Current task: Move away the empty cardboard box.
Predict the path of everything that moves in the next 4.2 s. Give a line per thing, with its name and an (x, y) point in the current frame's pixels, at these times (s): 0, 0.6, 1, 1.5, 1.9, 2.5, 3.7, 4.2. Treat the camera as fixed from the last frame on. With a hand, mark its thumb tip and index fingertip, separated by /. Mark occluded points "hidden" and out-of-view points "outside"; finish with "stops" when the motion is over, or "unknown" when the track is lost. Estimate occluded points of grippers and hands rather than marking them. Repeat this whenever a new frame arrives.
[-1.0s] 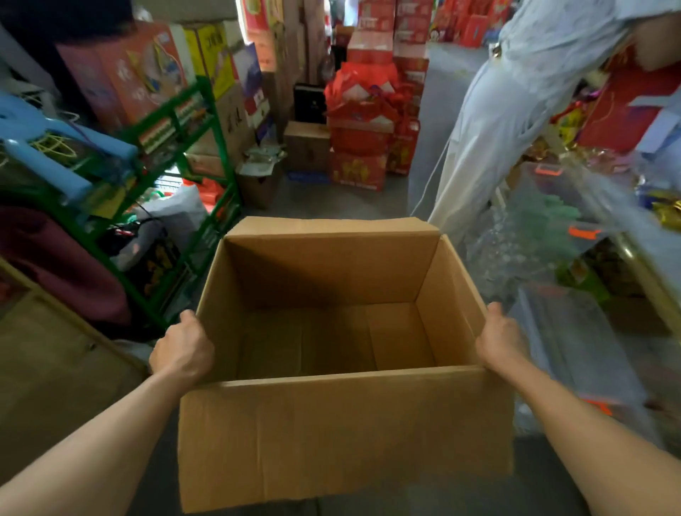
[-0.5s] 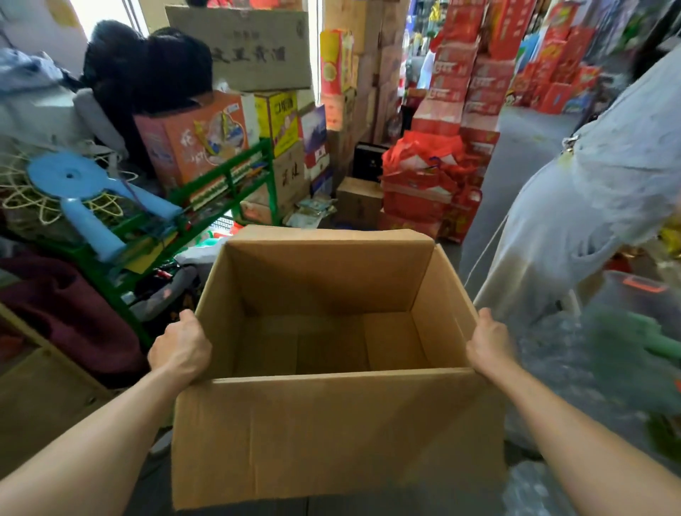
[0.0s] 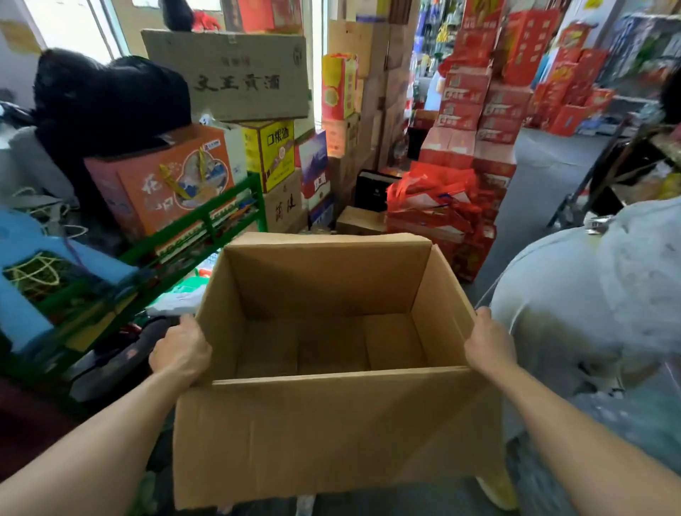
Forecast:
empty open cardboard box: (335, 352) (335, 242) (347, 206) (354, 188) (347, 182) (337, 202) (368, 262) (364, 276)
left hand: (191, 337)/(189, 329) (232, 236)/(227, 233) (271, 197)/(267, 198) (287, 179)/(284, 176) (287, 172)/(287, 168) (286, 191)/(284, 188) (324, 252)/(324, 250) (325, 266)/(324, 264)
right hand: (473, 331)/(476, 312) (435, 226)/(438, 215) (424, 196)/(424, 193) (422, 184)/(422, 181) (408, 186)/(411, 182) (397, 210)/(399, 207) (414, 276)/(421, 273) (402, 295)/(409, 292)

